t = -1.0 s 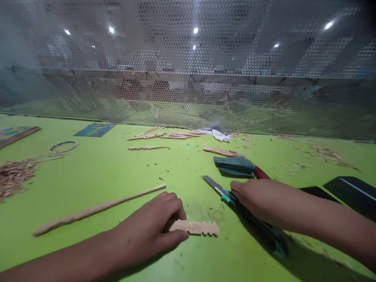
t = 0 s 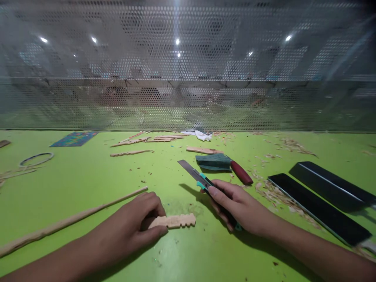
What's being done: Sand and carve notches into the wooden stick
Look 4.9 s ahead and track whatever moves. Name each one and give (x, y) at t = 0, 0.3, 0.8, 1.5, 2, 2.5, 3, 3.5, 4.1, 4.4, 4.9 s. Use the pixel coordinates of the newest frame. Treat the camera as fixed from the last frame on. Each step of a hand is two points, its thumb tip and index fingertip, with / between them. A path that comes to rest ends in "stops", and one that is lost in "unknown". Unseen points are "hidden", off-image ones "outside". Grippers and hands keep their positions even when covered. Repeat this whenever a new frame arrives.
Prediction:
black and teal utility knife: (211, 190) (212, 191) (212, 192) (212, 194) (212, 196) (212, 197) (213, 199) (212, 201) (211, 199) (206, 216) (204, 219)
left hand: (162, 226)/(160, 226) (163, 226)/(160, 227) (161, 227)/(159, 227) (162, 227)/(160, 226) (163, 227)/(160, 226) (162, 227)/(160, 226) (162, 227)/(160, 226) (162, 227)/(160, 226) (163, 228)/(160, 226) (169, 212)/(171, 203) (167, 205)/(161, 214)
right hand: (204, 188)/(213, 203) (206, 188)/(214, 203) (206, 190)/(204, 198) (209, 197)/(196, 187) (206, 197)/(197, 192) (205, 199)/(211, 212) (208, 197)/(206, 207) (210, 209)/(196, 200) (210, 204)/(197, 202) (206, 225)/(188, 213) (203, 228)/(188, 217)

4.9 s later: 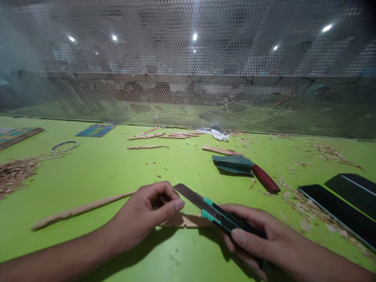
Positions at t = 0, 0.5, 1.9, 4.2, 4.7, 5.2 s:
black and teal utility knife: (227, 222) (227, 216) (250, 185) (252, 200) (241, 212) (242, 216)
left hand: (187, 203)/(179, 210) (181, 199)/(172, 213) (182, 205)/(185, 214) (179, 207)/(186, 190) (181, 207)/(188, 203) (183, 210)/(186, 212)
right hand: (227, 232)/(206, 218) (228, 224)/(211, 218) (252, 185)/(243, 188) (250, 193)/(254, 219) (236, 200)/(244, 234) (235, 203)/(244, 238)

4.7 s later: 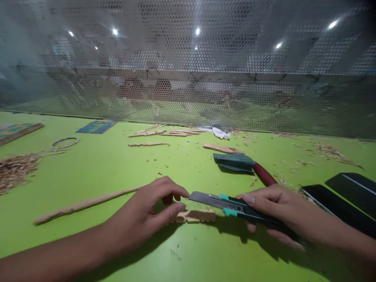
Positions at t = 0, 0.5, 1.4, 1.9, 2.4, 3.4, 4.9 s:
black and teal utility knife: (242, 209) (243, 213) (246, 201) (244, 201) (245, 199) (246, 196) hidden
left hand: (182, 203)/(190, 200) (185, 206)/(188, 208) (185, 229)/(191, 237) (187, 229)/(189, 235) (197, 226)/(201, 206) (201, 229)/(196, 176) (187, 210)/(186, 209)
right hand: (238, 197)/(245, 231) (237, 200)/(245, 234) (244, 192)/(245, 210) (243, 193)/(243, 212) unknown

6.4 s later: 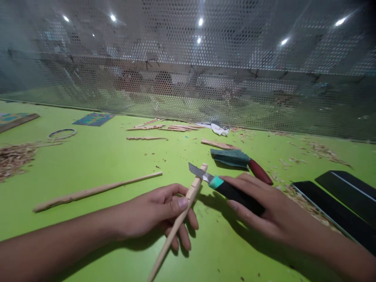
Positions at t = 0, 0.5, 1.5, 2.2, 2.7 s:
black and teal utility knife: (227, 190) (223, 202) (227, 195) (226, 207) (229, 200)
left hand: (192, 199)/(191, 206) (195, 206)/(194, 207) (196, 226)/(192, 206) stops
right hand: (233, 203)/(216, 179) (230, 213)/(212, 192) (234, 205)/(216, 187) (230, 215)/(214, 201) (233, 208)/(217, 190)

